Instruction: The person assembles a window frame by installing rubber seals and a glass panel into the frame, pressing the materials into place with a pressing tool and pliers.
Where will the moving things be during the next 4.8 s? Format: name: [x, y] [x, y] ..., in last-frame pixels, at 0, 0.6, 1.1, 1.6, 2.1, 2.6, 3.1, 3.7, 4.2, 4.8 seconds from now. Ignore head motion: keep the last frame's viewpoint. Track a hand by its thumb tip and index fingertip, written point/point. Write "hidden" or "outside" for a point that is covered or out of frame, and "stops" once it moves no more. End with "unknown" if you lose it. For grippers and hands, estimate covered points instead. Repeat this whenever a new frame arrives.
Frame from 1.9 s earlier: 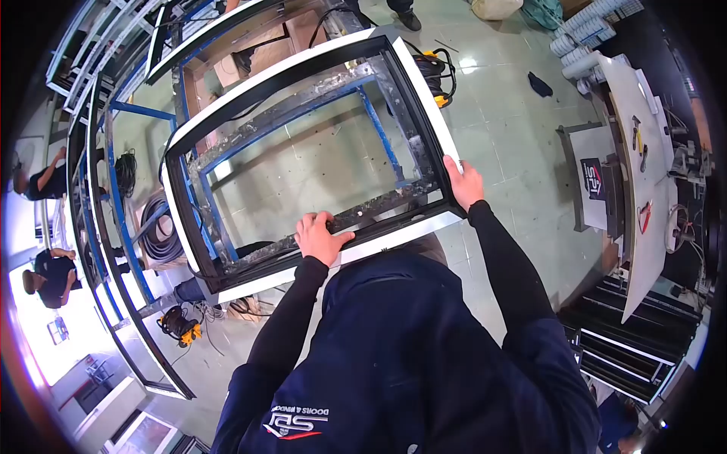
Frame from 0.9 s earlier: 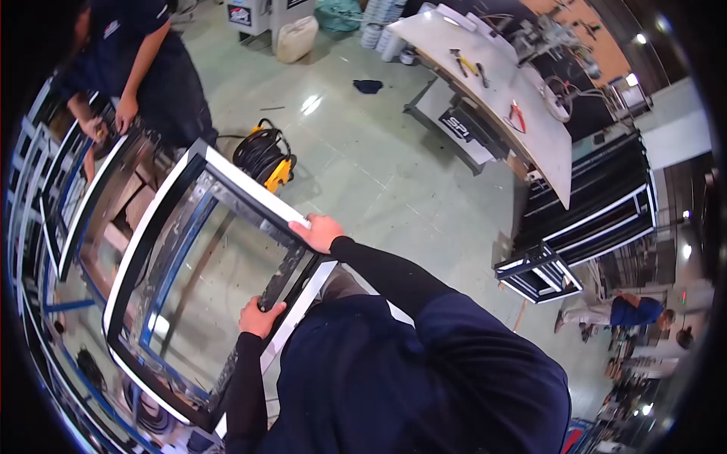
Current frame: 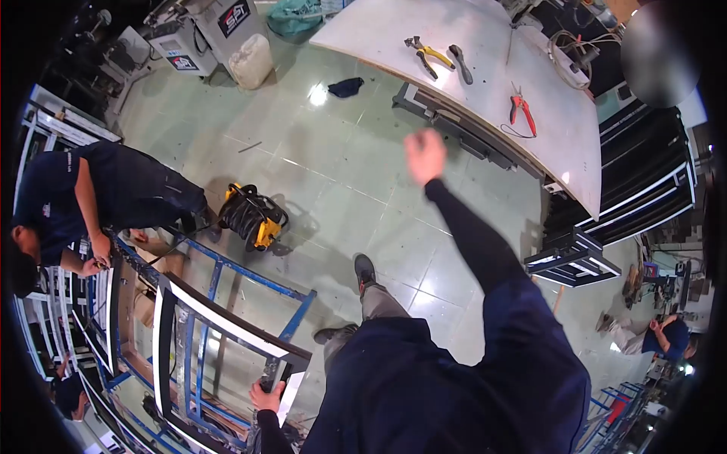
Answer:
black seal roller tool: [461, 64] hidden hidden [277, 388] [260, 424] [255, 437] [255, 439] [247, 432] [257, 440] [259, 435]
black rubber seal strip: [273, 397] [266, 404] [268, 410] [264, 428] [260, 432] [261, 434] stops
left hand: [283, 385]/[258, 380] [284, 375]/[272, 386] [282, 381]/[275, 391] [268, 414]/[267, 414] [261, 432]/[260, 432] [262, 434]/[261, 434] stops
right hand: [408, 138]/[417, 138] [472, 68]/[483, 70] [368, 160]/[370, 166] [283, 393]/[286, 383] [262, 426]/[260, 418] [256, 438]/[254, 431] [256, 439]/[254, 433] [249, 433]/[246, 426] [258, 440]/[255, 435] [260, 436]/[260, 431]

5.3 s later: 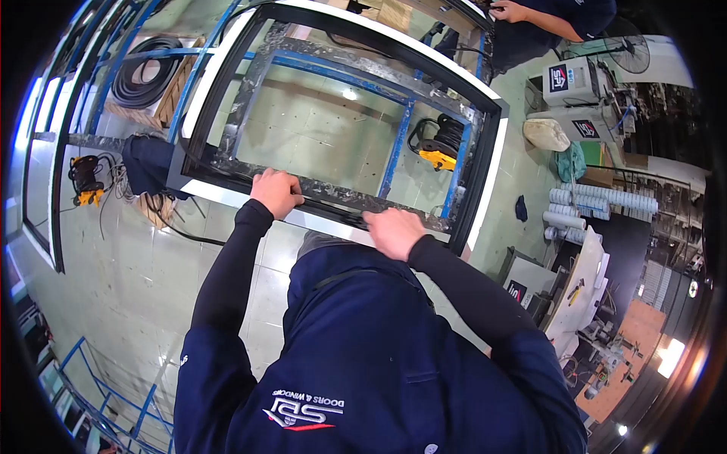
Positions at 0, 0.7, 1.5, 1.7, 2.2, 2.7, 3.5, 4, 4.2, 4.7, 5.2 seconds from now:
black seal roller tool: [357, 219] [430, 241] [454, 249] [450, 247] [482, 231] stops
black rubber seal strip: [298, 200] [297, 200] [296, 197] [297, 196] [393, 233] [398, 234] [409, 238] [399, 234] [413, 235] [355, 219] [268, 193]
left hand: [300, 201]/[294, 198] [299, 200]/[295, 198] [300, 200]/[295, 197] [301, 199]/[296, 196] [414, 237]/[412, 232] [423, 239]/[412, 235] [430, 241]/[424, 235] [421, 237]/[416, 234] [444, 244]/[437, 240] [376, 224]/[371, 217] [288, 197]/[278, 190]
right hand: [379, 231]/[377, 227] [444, 245]/[440, 239] [460, 255]/[463, 253] [458, 254]/[463, 254] [475, 230]/[475, 243] [477, 229]/[474, 239] [474, 231]/[473, 238] [476, 231]/[473, 236] stops

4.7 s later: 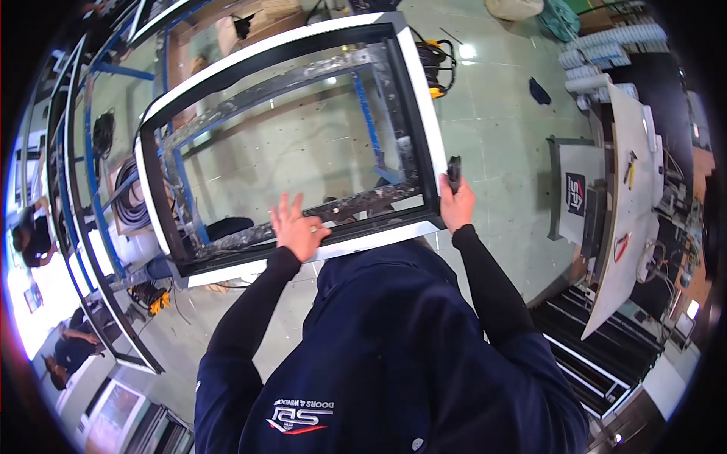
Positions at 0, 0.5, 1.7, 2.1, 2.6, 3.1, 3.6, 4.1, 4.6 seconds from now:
black seal roller tool: [454, 175] [460, 170] [462, 167] [464, 166] [463, 168] [453, 169] [544, 220] [623, 218] [623, 207]
black rubber seal strip: [304, 241] [234, 259] [240, 254] [246, 255] [218, 261] hidden hidden hidden hidden
left hand: [327, 233]/[320, 229] [247, 253]/[239, 252] [257, 250]/[248, 228] [302, 241]/[288, 213] [228, 258]/[217, 248] [278, 234]/[276, 234] [475, 231]/[473, 235] [407, 246]/[400, 250] [462, 285]/[458, 281]
right hand: [443, 176]/[446, 181] [443, 175]/[448, 177] [443, 173]/[449, 175] [445, 173]/[452, 170] [443, 174]/[451, 173] [441, 181]/[450, 182] [540, 223]/[538, 225] [624, 226]/[628, 227] [616, 158]/[615, 158]

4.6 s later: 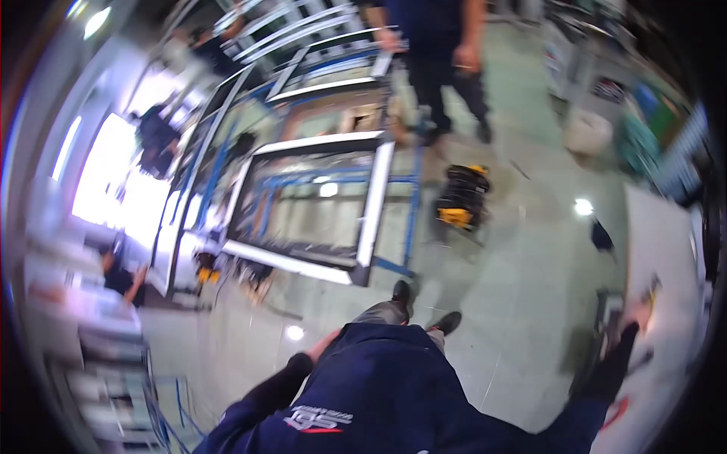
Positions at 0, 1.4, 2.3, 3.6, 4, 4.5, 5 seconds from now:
yellow-handled cutting pliers: [650, 295] [261, 255] [242, 230] [228, 228] stops
black rubber seal strip: hidden [210, 238] [227, 232] [217, 219] [218, 220] [222, 220] [218, 216]
left hand: [341, 330]/[354, 339] [230, 269]/[233, 264] [234, 238]/[234, 235] [224, 230]/[226, 230] stops
right hand: [643, 295]/[644, 296] [255, 266]/[260, 263] [237, 237]/[241, 237] [228, 236]/[234, 234] stops

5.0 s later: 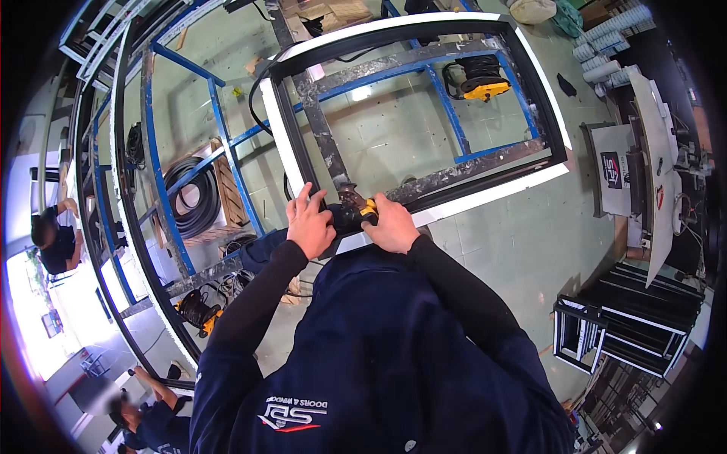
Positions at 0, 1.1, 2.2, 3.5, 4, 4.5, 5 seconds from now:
yellow-handled cutting pliers: [363, 207] [360, 182] [553, 111] [413, 222] [406, 225] stops
black rubber seal strip: [300, 204] [300, 184] [428, 157] [403, 175] [386, 171] [393, 165] [400, 161]
left hand: [329, 228]/[327, 222] [340, 207]/[343, 204] [361, 208]/[362, 205] [376, 207]/[380, 201] [378, 208]/[384, 201] [375, 209]/[381, 201] [371, 215]/[378, 204]
right hand: [364, 224]/[377, 206] [349, 205]/[357, 192] [523, 110]/[528, 105] [409, 240]/[413, 218] [401, 243]/[407, 224] stops

